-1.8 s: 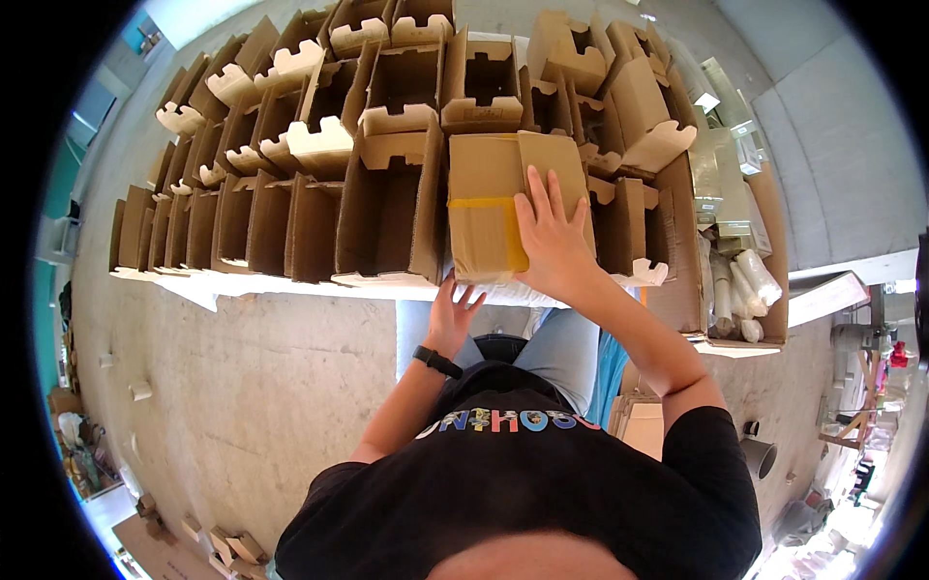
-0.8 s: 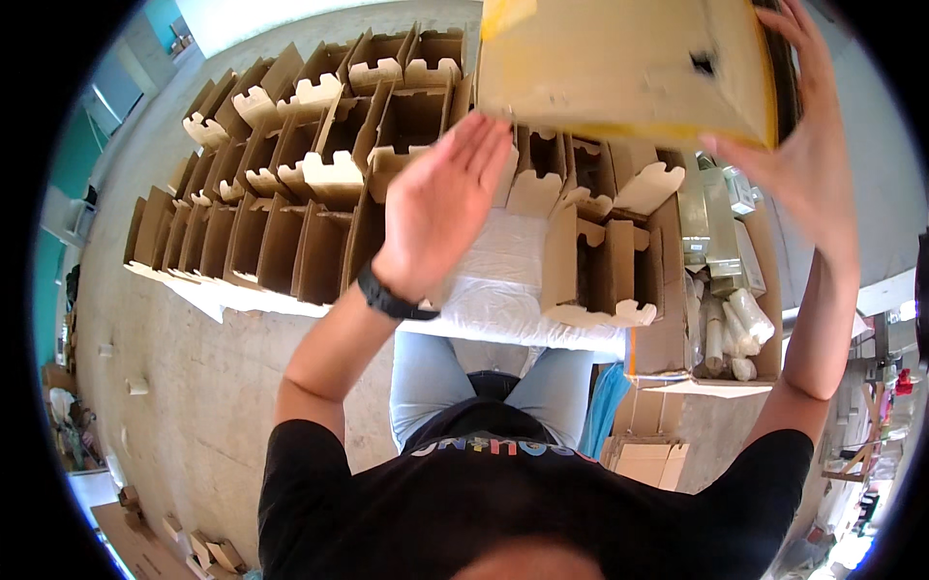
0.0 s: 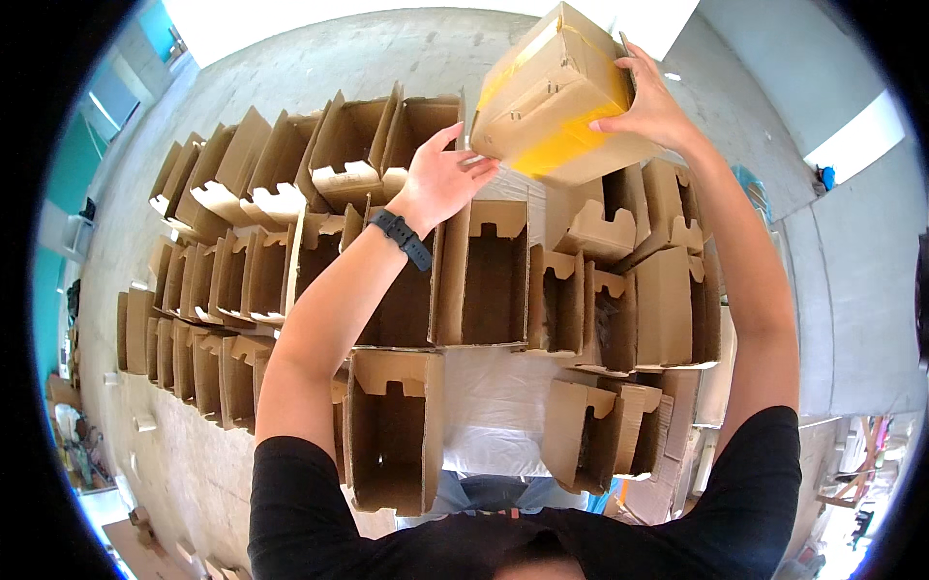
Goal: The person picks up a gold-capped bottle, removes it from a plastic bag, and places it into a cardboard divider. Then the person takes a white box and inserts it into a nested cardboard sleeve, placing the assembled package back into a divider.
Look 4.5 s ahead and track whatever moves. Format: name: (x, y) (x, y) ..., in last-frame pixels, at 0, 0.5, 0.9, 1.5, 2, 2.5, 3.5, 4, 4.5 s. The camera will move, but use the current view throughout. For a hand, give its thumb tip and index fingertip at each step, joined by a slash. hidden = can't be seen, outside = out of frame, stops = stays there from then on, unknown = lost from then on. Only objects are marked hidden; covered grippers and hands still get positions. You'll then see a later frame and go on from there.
sealed carton with yellow tape: (563, 99) (505, 152) (525, 169) stops
wide brown carton with notched flaps: (392, 431) (392, 431) (392, 431) (392, 431) (390, 441) (486, 487) (502, 477) stops
left hand: (456, 125)/(484, 153) (333, 201)/(382, 186) (282, 420)/(306, 377) (435, 522)/(441, 504) (391, 490)/(396, 481) (398, 505)/(415, 487) (422, 499)/(408, 470) (447, 507)/(427, 473) (473, 525)/(432, 476)
right hand: (594, 123)/(617, 60) (537, 187)/(524, 128) (612, 228)/(587, 200) (449, 464)/(470, 418) (425, 459)/(445, 423) (524, 515)/(543, 485) (562, 504)/(577, 474) stops

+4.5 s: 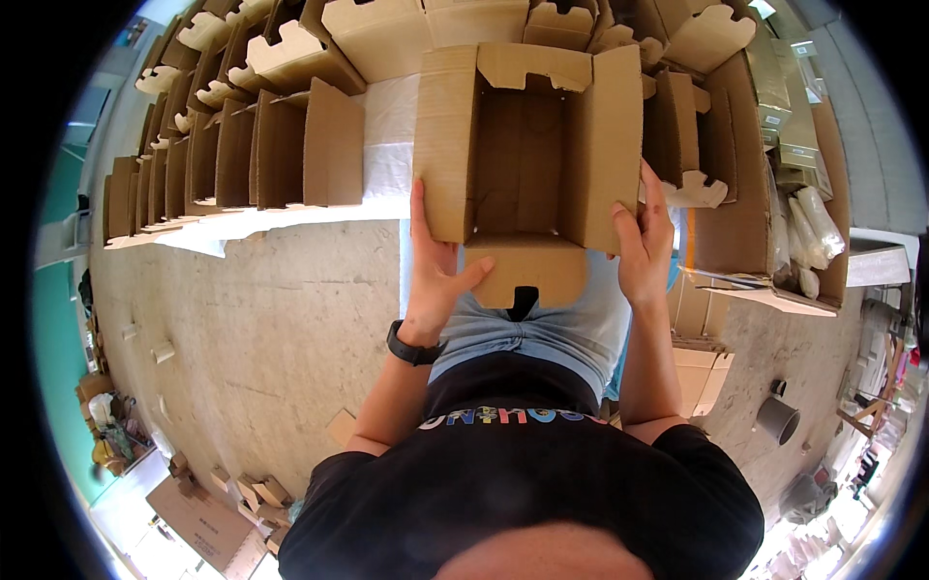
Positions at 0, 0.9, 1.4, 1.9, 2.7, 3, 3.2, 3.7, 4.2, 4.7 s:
wide brown carton with notched flaps: (527, 159) (516, 155) (521, 156) (523, 152) (506, 157) (511, 152) (515, 149) (508, 152) stops
long gold product box: (795, 109) (795, 109) (795, 109) (795, 109) (795, 109) (795, 109) (795, 109) (794, 99) (794, 99) (819, 99)
right hand: (620, 208)/(631, 160) (522, 231)/(510, 173) (558, 129)/(548, 83) (558, 90)/(549, 28) (570, 92)/(561, 47) (793, 85)/(807, 73) (822, 137)/(826, 144) (788, 128)/(806, 139) (789, 127)/(808, 134) (812, 127)/(839, 134)

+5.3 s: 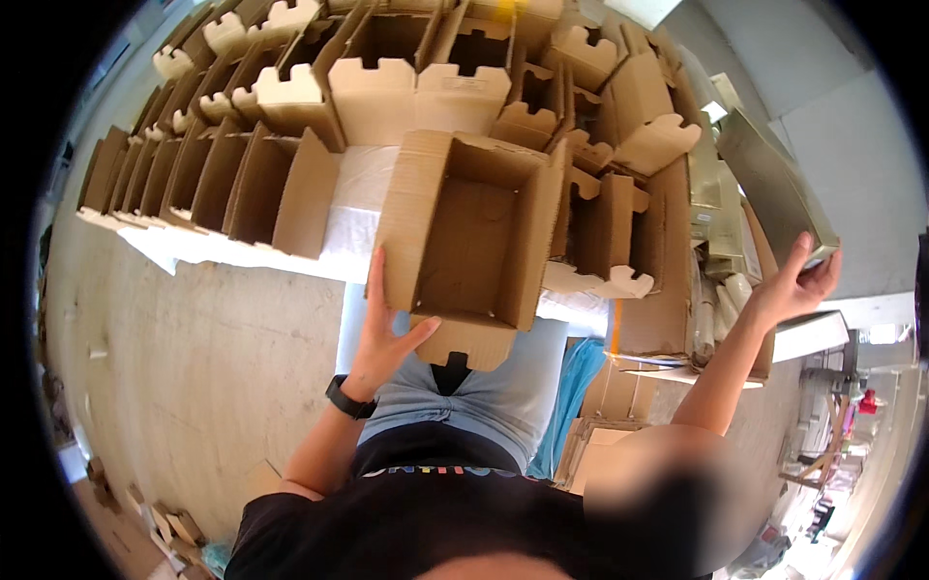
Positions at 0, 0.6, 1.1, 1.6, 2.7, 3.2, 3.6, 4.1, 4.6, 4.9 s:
wide brown carton with notched flaps: (473, 239) (468, 232) (471, 237) (472, 235) (491, 235) (495, 236) (492, 233) (487, 230) (466, 224) (380, 201)
long gold product box: (777, 184) (465, 270) (473, 246) (476, 265) stops
right hand: (808, 237)/(831, 246) (492, 305)/(488, 232) (476, 301)/(480, 239) (484, 207)/(503, 148) (494, 220)/(506, 167) (508, 207)/(509, 170) (534, 203)/(553, 161) (530, 304)/(541, 266) (481, 301)/(524, 247) (396, 281)/(440, 226)

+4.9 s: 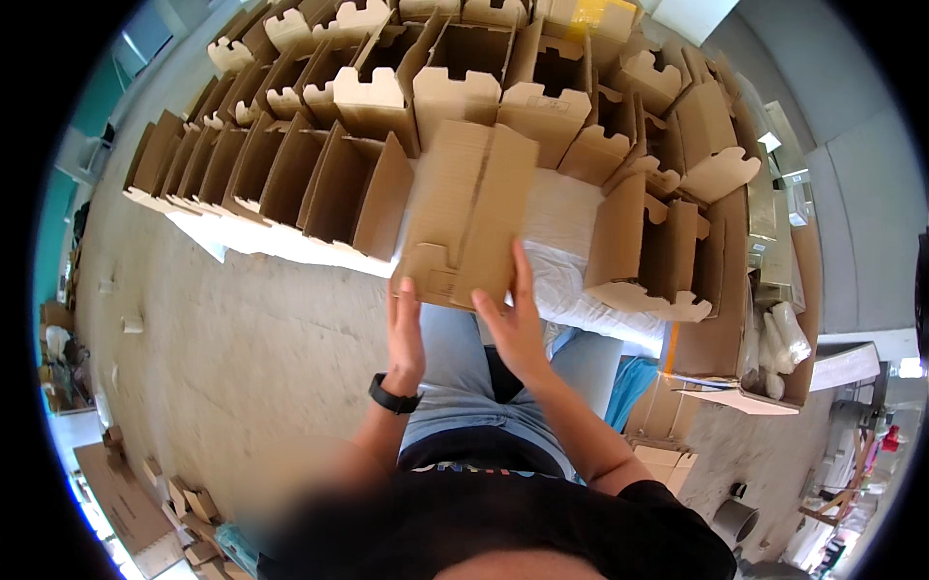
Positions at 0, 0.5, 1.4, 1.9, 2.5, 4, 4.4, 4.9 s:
wide brown carton with notched flaps: (466, 215) (429, 193) (429, 181) stops
brown carton with printed stamp: (549, 94) (549, 94) (549, 91) (550, 142) (556, 251) (543, 252) (538, 249) (513, 246)
left hand: (404, 283)/(404, 263) (411, 284)/(418, 264) (435, 292)/(469, 295) (438, 289)/(466, 275) (476, 314)/(480, 281) (457, 308)/(474, 325) (454, 305)/(468, 323) (453, 305)/(462, 331)
right hand: (476, 293)/(519, 242) (424, 270)/(469, 220) (565, 123)/(568, 97) (573, 199)/(576, 191) (564, 352)/(565, 341) (545, 347)/(621, 302) (543, 349)/(619, 301) (641, 353)/(702, 326)

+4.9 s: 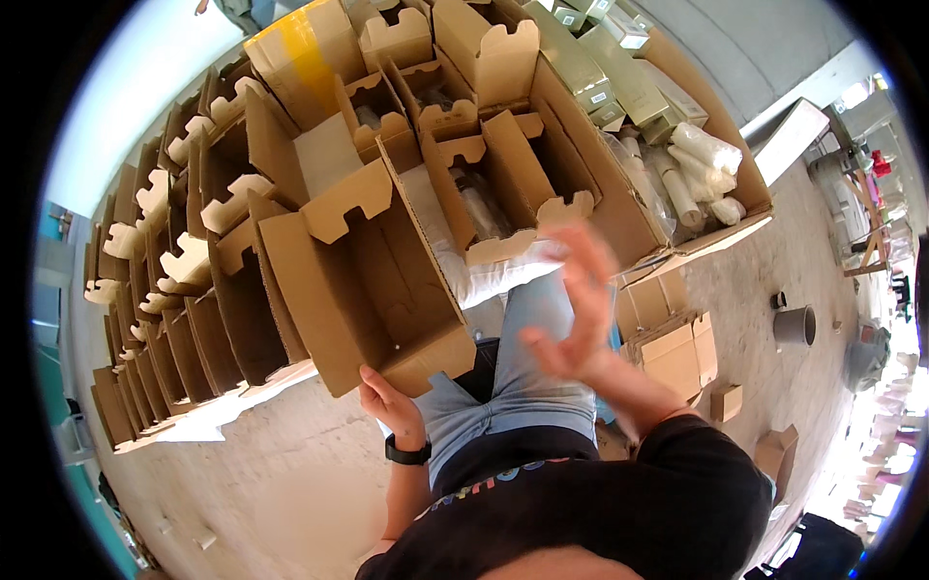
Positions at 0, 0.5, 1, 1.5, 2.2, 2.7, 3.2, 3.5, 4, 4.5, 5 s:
brown carton with printed stamp: (372, 283) (379, 275) (377, 278) (377, 274) (387, 276) (390, 274) (395, 265) (391, 265) (396, 267) stops
long gold product box: (624, 77) (624, 77) (575, 49) (609, 38) (619, 31) (358, 156) (347, 336) (351, 292) (357, 304) stops
left hand: (359, 370)/(387, 380) (366, 366)/(392, 374) (368, 366)/(391, 378) (368, 366)/(391, 376) (373, 363)/(391, 382) (380, 357)/(395, 364) (387, 354)/(397, 355) (383, 355)/(393, 355) (384, 355)/(394, 353) (385, 358)/(387, 348) (357, 366)/(360, 324)
right hand: (514, 313)/(548, 246) (589, 88)/(610, 69) (595, 81)/(612, 67) (678, 70)/(654, 67) (687, 73)/(653, 64) (555, 160)/(526, 86) (415, 351)/(410, 280) (385, 325)/(386, 265) (434, 320)/(413, 285) (477, 300)/(472, 262) (478, 303)/(472, 266)

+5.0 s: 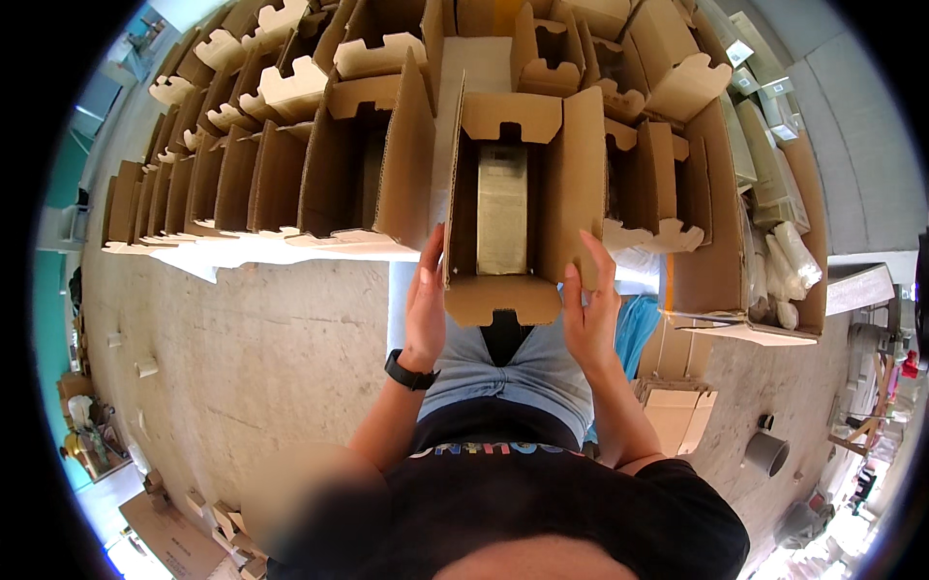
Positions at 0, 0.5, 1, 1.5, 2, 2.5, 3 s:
brown carton with printed stamp: (515, 203) (517, 204) (516, 202) (517, 193) (514, 189) (503, 188) (502, 186)
left hand: (424, 270)/(439, 233) (453, 269)/(450, 227) unknown
right hand: (570, 271)/(583, 236) (567, 275)/(581, 240) (543, 304)/(584, 243) (540, 280)/(583, 240) (533, 283)/(583, 236) (478, 291)/(515, 215) (441, 278)/(481, 215)

